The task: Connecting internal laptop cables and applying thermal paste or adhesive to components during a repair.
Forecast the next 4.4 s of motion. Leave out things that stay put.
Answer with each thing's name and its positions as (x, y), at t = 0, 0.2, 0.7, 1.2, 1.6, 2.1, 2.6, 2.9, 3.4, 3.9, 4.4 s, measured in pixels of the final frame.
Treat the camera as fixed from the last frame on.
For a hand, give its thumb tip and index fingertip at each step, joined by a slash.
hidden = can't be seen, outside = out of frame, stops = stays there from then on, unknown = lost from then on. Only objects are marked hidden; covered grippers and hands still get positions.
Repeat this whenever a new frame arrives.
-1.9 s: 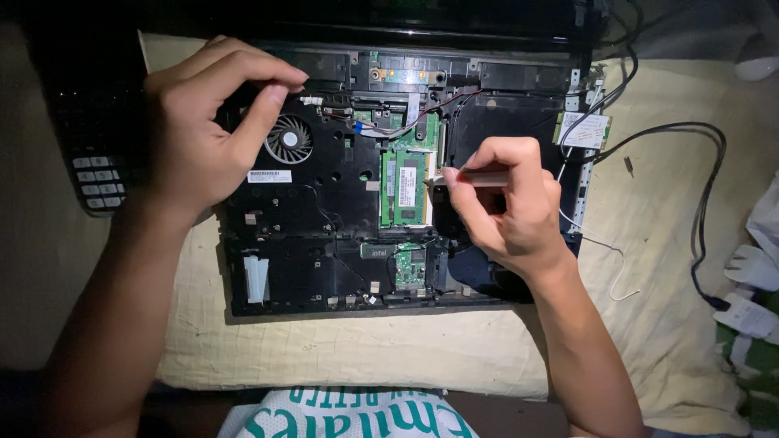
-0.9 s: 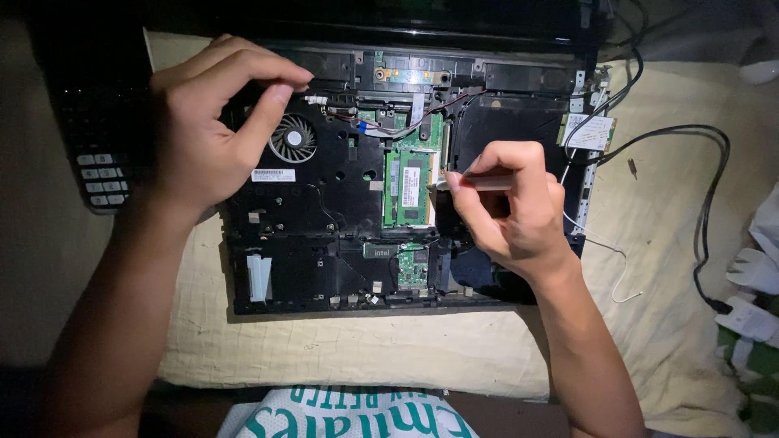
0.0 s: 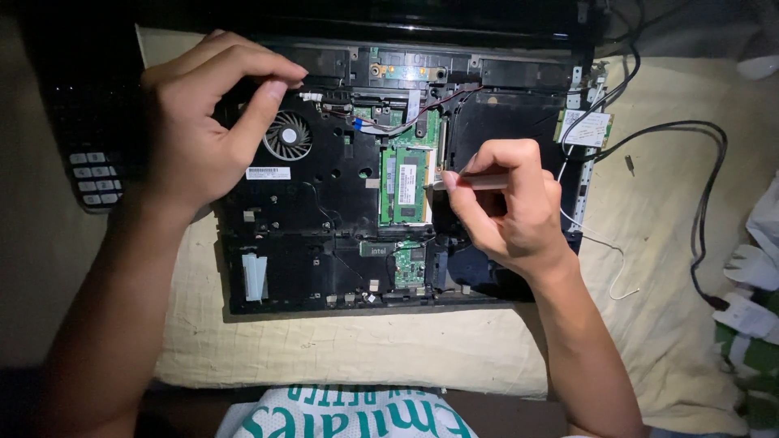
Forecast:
right hand: (452, 173)/(479, 161) (453, 174)/(480, 162) (450, 177)/(480, 167) (452, 176)/(479, 167) (450, 179)/(479, 169) (448, 180)/(476, 170) (449, 181)/(474, 170) (446, 181)/(473, 171) stops

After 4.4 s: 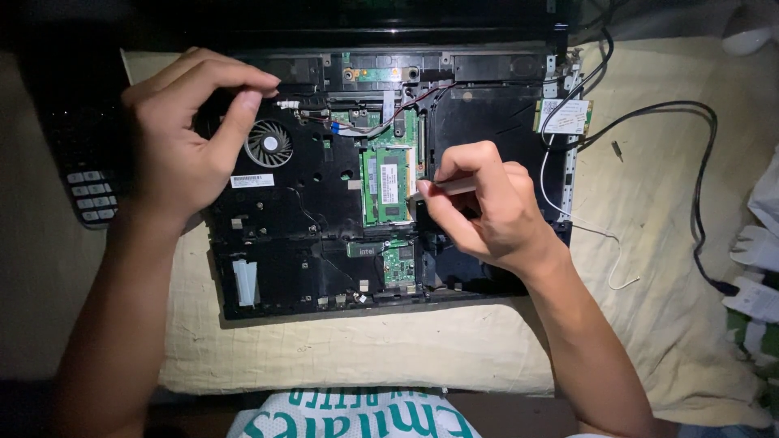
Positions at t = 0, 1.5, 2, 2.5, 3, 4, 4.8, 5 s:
right hand: (425, 184)/(445, 172) (422, 186)/(443, 175) (423, 186)/(443, 175) (421, 188)/(441, 177) (428, 191)/(449, 180) (421, 199)/(439, 184) (429, 188)/(448, 177) (429, 190)/(448, 180)

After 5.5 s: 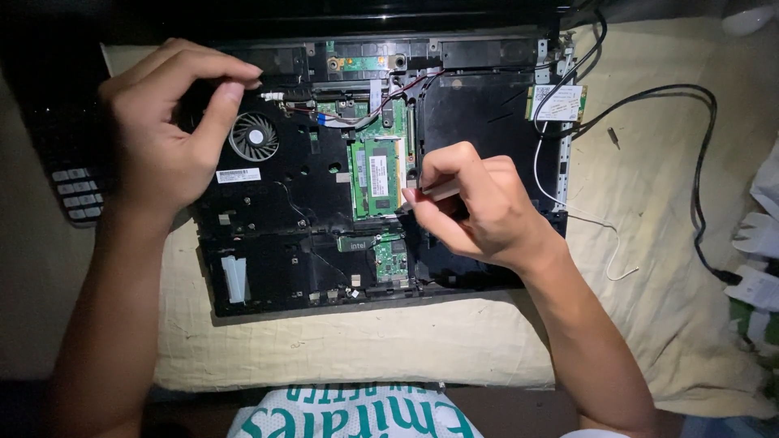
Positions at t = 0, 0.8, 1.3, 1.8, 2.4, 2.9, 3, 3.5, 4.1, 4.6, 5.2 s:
white pen-shaped brush tool: (446, 190) (434, 215) hidden hidden hidden (499, 182) (559, 126) (510, 123) (505, 109) (500, 90) (497, 69)
right hand: (415, 190)/(429, 177) (393, 201)/(406, 194) (413, 219)/(408, 204) (400, 266)/(385, 249) (400, 263)/(380, 249) (486, 184)/(502, 160) (538, 124)/(577, 108) (492, 134)/(503, 114) (492, 125)/(503, 98) (477, 148)/(503, 80) (723, 278)/(758, 260)

